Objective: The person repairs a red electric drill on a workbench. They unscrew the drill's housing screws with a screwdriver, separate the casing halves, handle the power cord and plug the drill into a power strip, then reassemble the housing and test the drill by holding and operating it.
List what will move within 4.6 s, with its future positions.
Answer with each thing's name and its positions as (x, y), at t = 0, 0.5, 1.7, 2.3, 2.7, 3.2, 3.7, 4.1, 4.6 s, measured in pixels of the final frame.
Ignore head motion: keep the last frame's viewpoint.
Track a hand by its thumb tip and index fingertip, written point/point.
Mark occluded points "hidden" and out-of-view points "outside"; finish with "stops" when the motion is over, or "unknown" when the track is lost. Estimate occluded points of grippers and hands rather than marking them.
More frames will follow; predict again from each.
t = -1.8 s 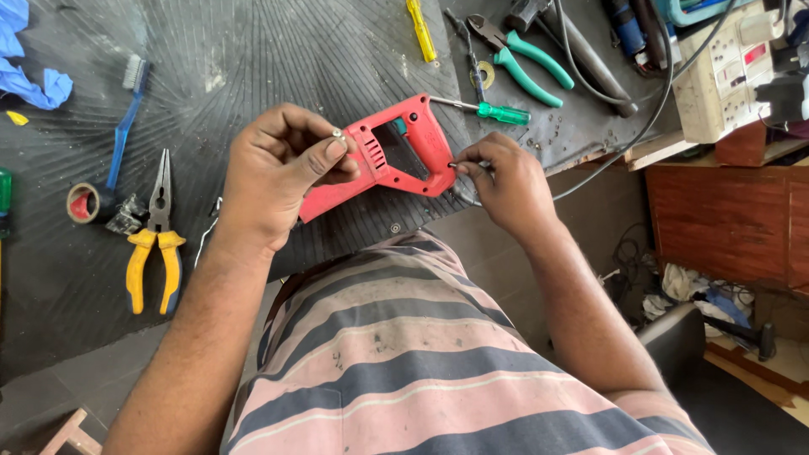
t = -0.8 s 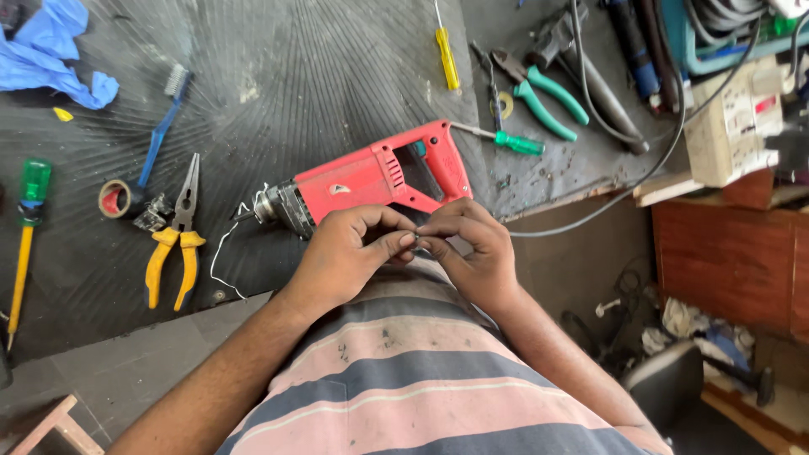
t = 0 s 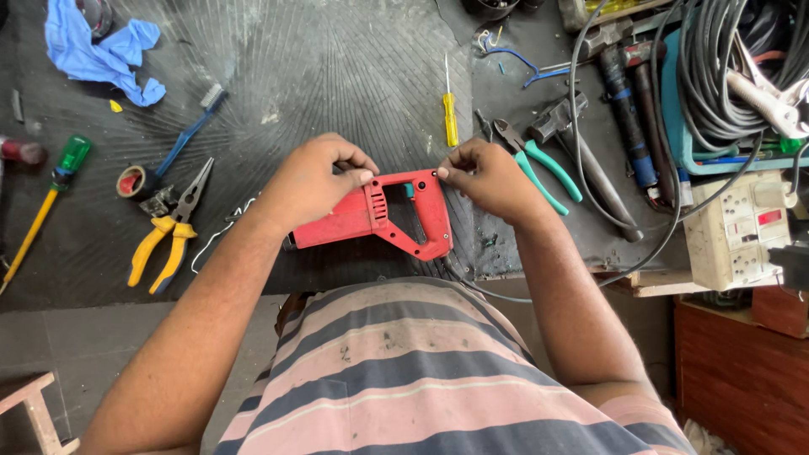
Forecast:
small green-handled screwdriver: (482, 193) (482, 192) (319, 128) (353, 171) (346, 157) (363, 155) (382, 153) (394, 178) (392, 175)
left hand: (373, 173)/(373, 167) (378, 177)/(374, 170) (355, 132)/(307, 67) (367, 173)/(343, 143) (378, 164)/(349, 128) (403, 175)/(420, 133) (406, 194)/(412, 151) (398, 178)/(418, 145) (411, 183)/(419, 140)
right hand: (441, 177)/(448, 173) (484, 186)/(497, 172) (377, 214)/(390, 155) (376, 226)/(383, 170) (375, 226)/(384, 171) (396, 195)/(397, 154) (382, 182)/(394, 165) (378, 188)/(397, 164) (378, 186)/(388, 158)

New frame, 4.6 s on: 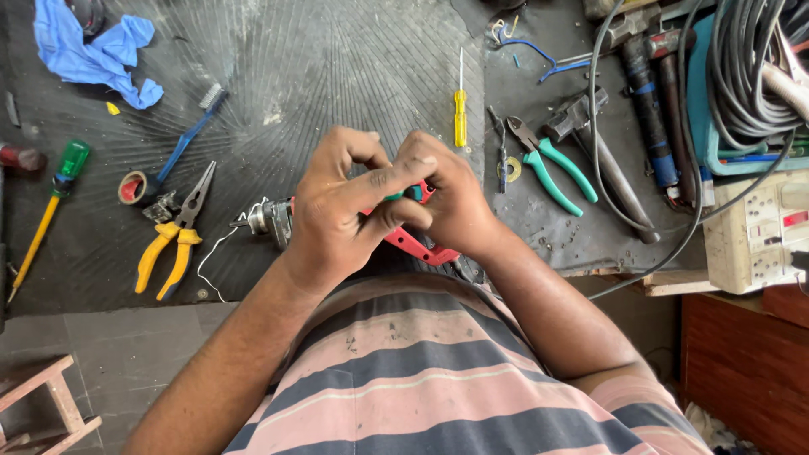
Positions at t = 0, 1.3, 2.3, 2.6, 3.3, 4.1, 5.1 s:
small green-handled screwdriver: (402, 195) hidden hidden hidden (392, 181) (387, 173) hidden
left hand: (422, 207)/(431, 164) (403, 155)/(411, 174) (407, 152)/(422, 155) (412, 173)/(414, 190) (404, 165)/(411, 158) (410, 168)/(413, 161) (392, 165)/(399, 179)
right hand: (386, 200)/(396, 172) (419, 210)/(453, 168) (418, 208)/(450, 165) (415, 206)/(451, 161) (418, 205)/(449, 160) (419, 206)/(449, 160) (421, 211)/(450, 164)

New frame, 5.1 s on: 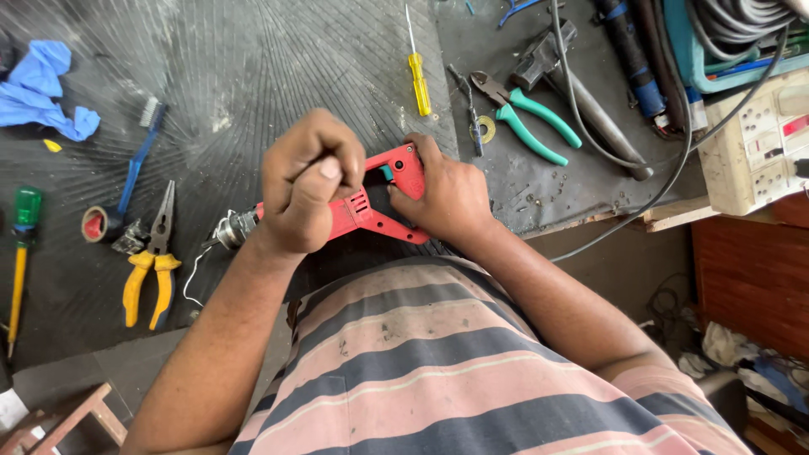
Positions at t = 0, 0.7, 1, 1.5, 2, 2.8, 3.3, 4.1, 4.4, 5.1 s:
red electric drill: (345, 209) (356, 211) (359, 217) (361, 218) (356, 216) (356, 221) (341, 242) (315, 256) (307, 266) (310, 280)
small green-handled screwdriver: hidden (413, 155) (414, 144) (436, 133) (442, 157) (451, 171) (423, 160) (401, 186) (395, 189) (411, 190)
left hand: (336, 159)/(349, 171) (427, 162)/(422, 123) (432, 150)/(420, 99) (452, 143)/(481, 114) (453, 177)/(493, 156) (453, 182)/(477, 145) (433, 170)/(414, 144) (405, 189)/(402, 176) (395, 198)/(394, 191) (420, 210)/(410, 176)
right hand: (394, 194)/(414, 138) (414, 179)/(411, 172) (415, 181)/(412, 172) (420, 186)/(427, 166) (419, 189)/(428, 170) (420, 187)/(430, 170) (499, 201)/(420, 195) (405, 188)/(456, 166) (414, 178)/(461, 147) (407, 200)/(451, 160)

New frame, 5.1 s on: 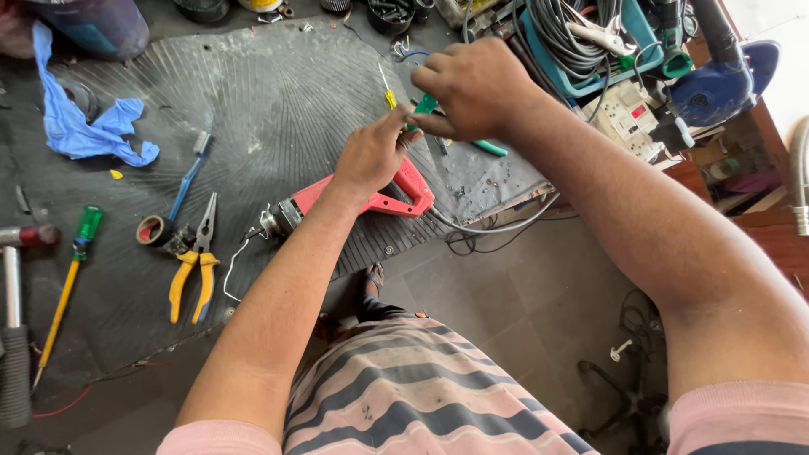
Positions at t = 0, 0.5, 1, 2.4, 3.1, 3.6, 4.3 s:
red electric drill: (356, 200) (363, 196) (370, 189) (354, 181) (356, 180) (359, 174) (368, 178)
small green-handled screwdriver: (420, 114) (415, 112) (424, 105) hidden hidden hidden (434, 94)
left hand: (427, 124)/(418, 104) (426, 118)/(423, 105) (425, 120)/(422, 106) (436, 84)/(441, 85) (444, 73)/(452, 78) (440, 74)/(448, 77) (441, 101)/(439, 72)
right hand: (418, 119)/(440, 91) (422, 114)/(420, 89) (438, 105)/(423, 79) (404, 170)/(410, 144) (405, 177)/(411, 145) (406, 167)/(409, 140) (422, 182)/(425, 140)

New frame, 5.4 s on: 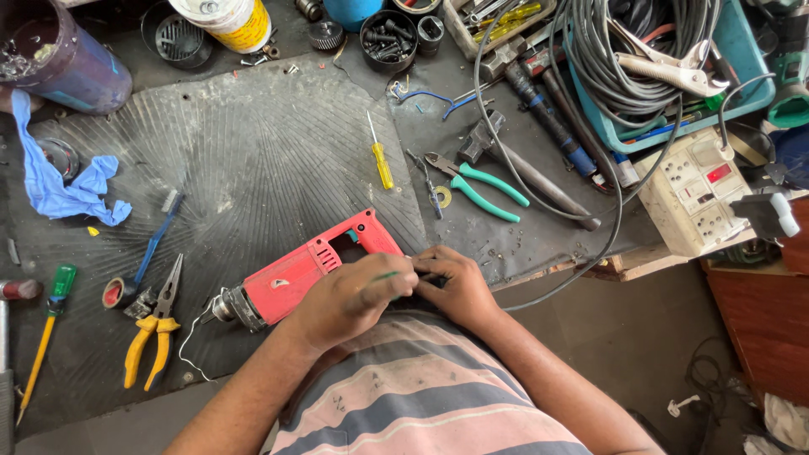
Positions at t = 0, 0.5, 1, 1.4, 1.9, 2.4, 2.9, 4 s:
red electric drill: (313, 265) (317, 269) (316, 268) (315, 269) (315, 269) (313, 268) (313, 270) (298, 283)
small green-handled screwdriver: (388, 276) (428, 269) hidden hidden hidden hidden (409, 281) (394, 286)
left hand: (396, 292)/(408, 277) (432, 292)/(464, 271) (423, 290)/(455, 267) (426, 302)/(449, 278) (429, 302)/(454, 280) (421, 300)/(446, 279) (428, 310)/(449, 290) (416, 289)/(420, 248)
right hand: (415, 284)/(408, 261) (424, 288)/(415, 260) (423, 283)/(418, 264) (422, 277)/(421, 260) (417, 293)/(416, 268) (423, 283)/(417, 272) (417, 299)/(422, 280) (416, 306)/(415, 293)

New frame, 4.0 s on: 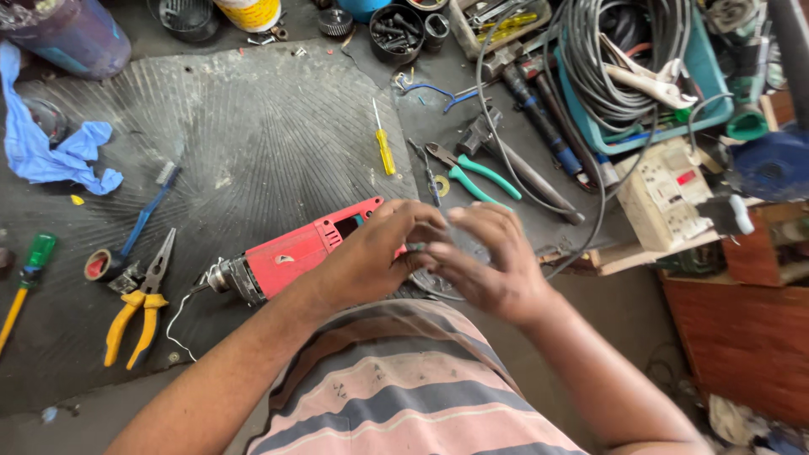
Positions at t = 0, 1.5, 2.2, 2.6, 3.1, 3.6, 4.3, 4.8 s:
red electric drill: (319, 245) (291, 254) (297, 255) (297, 258) (300, 257) (301, 255) (295, 256) (309, 248)
small green-handled screwdriver: (415, 249) (399, 273) (414, 269) (414, 263) (415, 263) (416, 262) (383, 244) (274, 192)
left hand: (432, 256)/(440, 215) (307, 288)/(315, 245) (313, 286)/(318, 247) (318, 286)/(323, 246) (326, 287)/(331, 245) (325, 283)/(332, 240) (321, 288)/(315, 246) (272, 214)/(264, 199)
right hand: (435, 269)/(443, 249) (403, 291)/(417, 272) (412, 286)/(423, 256) (408, 275)/(438, 274) (425, 266)/(420, 257) (422, 278)/(447, 276) (380, 279)/(407, 250) (428, 226)/(422, 213)

